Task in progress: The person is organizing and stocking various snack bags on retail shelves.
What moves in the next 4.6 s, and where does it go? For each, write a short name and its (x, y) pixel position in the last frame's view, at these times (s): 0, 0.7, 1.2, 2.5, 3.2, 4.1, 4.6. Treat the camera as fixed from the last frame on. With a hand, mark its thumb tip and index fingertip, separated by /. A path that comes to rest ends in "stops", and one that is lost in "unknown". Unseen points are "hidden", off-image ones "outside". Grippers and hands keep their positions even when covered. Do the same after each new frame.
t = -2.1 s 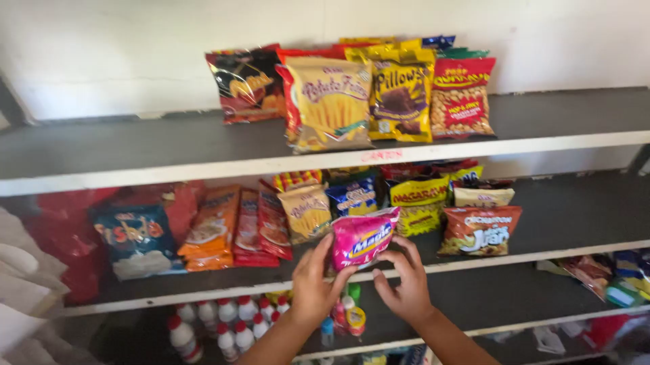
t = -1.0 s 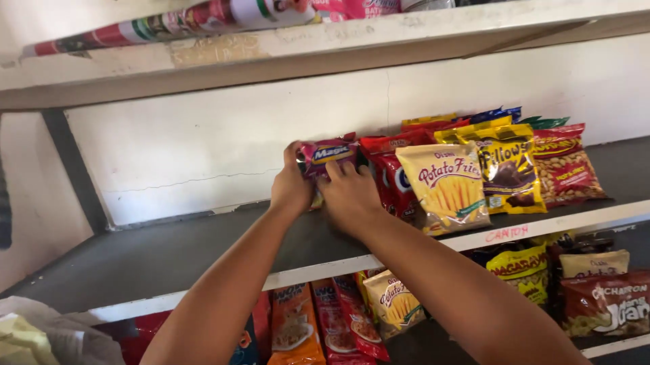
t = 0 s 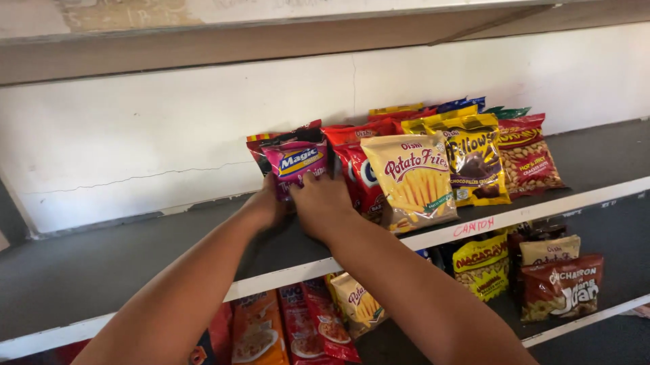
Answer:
red-brown Chicharron ni Mang Juan bag: (562, 289) (562, 289) (562, 289) (526, 316) (334, 232) (301, 181) (301, 179)
left hand: (296, 202)/(268, 170) (296, 182)/(295, 159) (520, 335)/(523, 319) (522, 331)/(490, 321) (314, 261)/(274, 233) (289, 191)/(264, 185) (293, 196)/(262, 180)
right hand: (306, 210)/(298, 194) (315, 229)/(312, 217) (547, 280)/(547, 266) (538, 328)/(542, 306) (428, 290)/(454, 221) (301, 230)/(283, 188) (297, 232)/(285, 187)

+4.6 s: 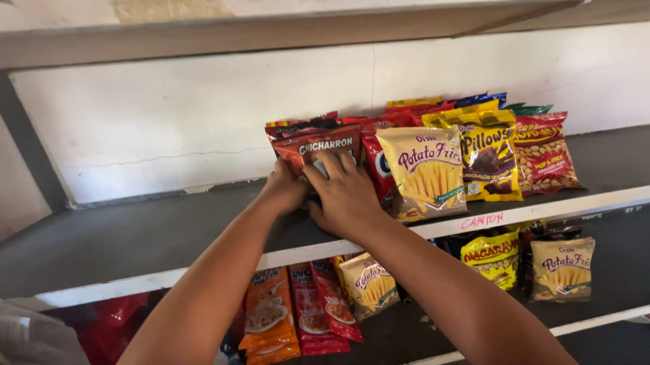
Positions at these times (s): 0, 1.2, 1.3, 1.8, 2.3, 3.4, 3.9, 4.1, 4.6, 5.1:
beige Oishi Potato Fries bag: (561, 270) (561, 270) (561, 270) (561, 270) (569, 253) (562, 287) (541, 322) (536, 320) (325, 181) (312, 180)
left hand: (312, 179)/(283, 163) (404, 294)/(414, 283) (444, 320)/(463, 310) (509, 321)/(499, 292) (545, 291)/(532, 272) (572, 293)/(535, 275) (541, 343)/(527, 315) (535, 361)/(520, 324) (303, 198)/(257, 149) (309, 194)/(259, 145)
right hand: (314, 211)/(305, 168) (401, 302)/(408, 281) (433, 306)/(441, 281) (532, 291)/(539, 264) (553, 277)/(592, 258) (581, 289)/(587, 276) (591, 311)/(575, 284) (611, 320)/(579, 275) (361, 187)/(395, 102) (335, 221)/(318, 163)

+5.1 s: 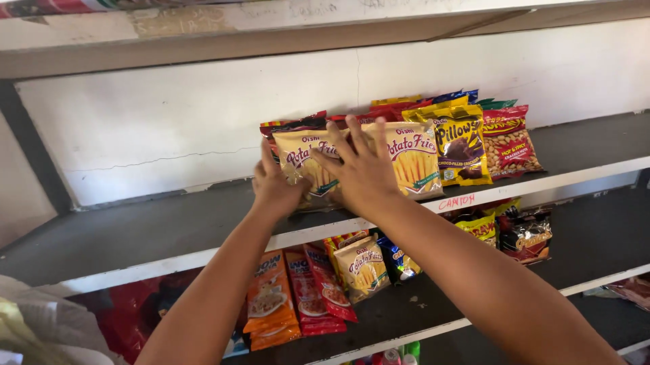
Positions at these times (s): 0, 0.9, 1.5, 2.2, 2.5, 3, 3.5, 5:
beige Oishi Potato Fries bag: (308, 167) (309, 165) (315, 159) (298, 147) stops
black Piattos bag: (525, 236) (525, 236) (525, 236) (525, 236) (525, 236) (527, 231) (526, 236) (334, 146)
left hand: (306, 178)/(261, 136) (318, 173)/(264, 136) (309, 162)/(273, 114) (467, 294)/(474, 276) (489, 299)/(482, 272) (538, 283)/(518, 251) (542, 274)/(501, 234) (314, 152)/(279, 135)
right hand: (329, 197)/(313, 148) (320, 192)/(312, 146) (328, 174)/(331, 141) (476, 275)/(481, 248) (509, 276)/(516, 252) (526, 250)/(563, 230) (547, 238)/(567, 230) (371, 170)/(428, 83)

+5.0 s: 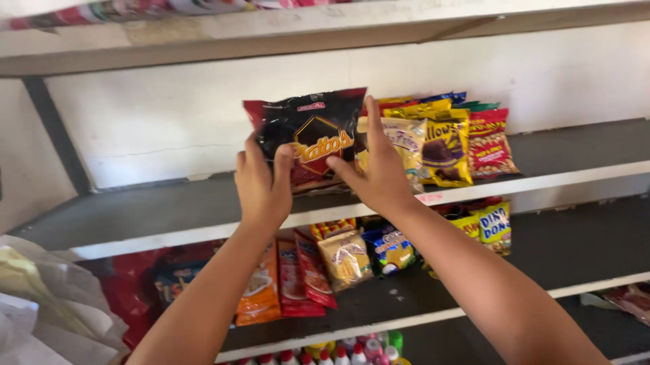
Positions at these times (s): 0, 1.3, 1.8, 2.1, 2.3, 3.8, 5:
black Piattos bag: (310, 142) (320, 165) stops
left hand: (287, 146)/(263, 132) (319, 175)/(273, 143) (315, 165)/(261, 131) (310, 164)/(274, 127) (316, 182)/(295, 151) (362, 282)/(348, 261) (350, 286)/(334, 265)
right hand: (330, 162)/(375, 95) (335, 195)/(345, 131) (331, 183)/(345, 129) (344, 178)/(353, 137) (352, 182)/(358, 145) (373, 288)/(378, 257) (368, 295)/(370, 272)

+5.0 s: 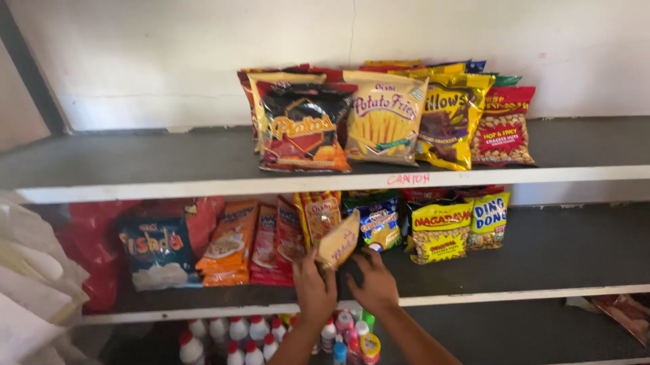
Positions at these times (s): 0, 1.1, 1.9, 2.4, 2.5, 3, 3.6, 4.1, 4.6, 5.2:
beige Oishi Potato Fries bag: (338, 243) (150, 72) (213, 98) (222, 109) (222, 109) (211, 106) (204, 101) stops
left hand: (329, 267)/(315, 244) (99, 97)/(47, 41) (185, 103)/(181, 88) (205, 126)/(204, 102) (199, 135)/(201, 103) (165, 102)/(177, 92) (224, 215)/(233, 192) (364, 266)/(362, 242) (378, 267)/(373, 236) (364, 253)/(360, 250)
right hand: (349, 278)/(354, 254) (154, 152)/(136, 101) (193, 135)/(186, 120) (199, 145)/(193, 131) (197, 145)/(195, 135) (167, 128)/(173, 115) (233, 244)/(241, 237) (390, 261)/(395, 235) (385, 273)/(392, 240) (393, 275)/(396, 246)

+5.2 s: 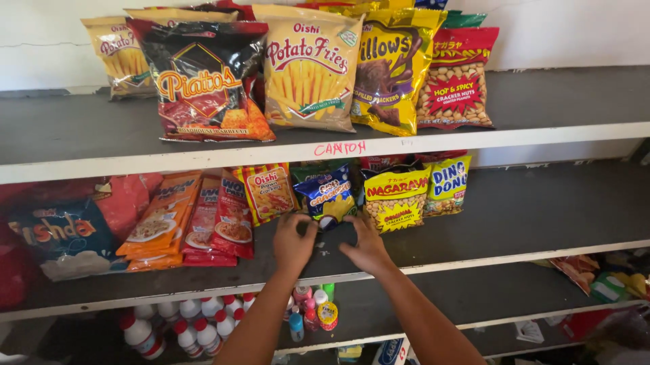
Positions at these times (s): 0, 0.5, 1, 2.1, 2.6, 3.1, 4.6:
blue Fish Crackers bag: (328, 198) (328, 203) (307, 225) outside (3, 43) (81, 55) outside
left hand: (313, 224)/(310, 221) (327, 235)/(322, 220) (287, 246)/(285, 241) outside (10, 69)/(7, 47) (85, 97)/(79, 69) outside
right hand: (342, 245)/(346, 216) (339, 246)/(344, 219) (329, 255)/(327, 239) (14, 106)/outside (37, 107)/(23, 84) (85, 102)/(93, 93) outside

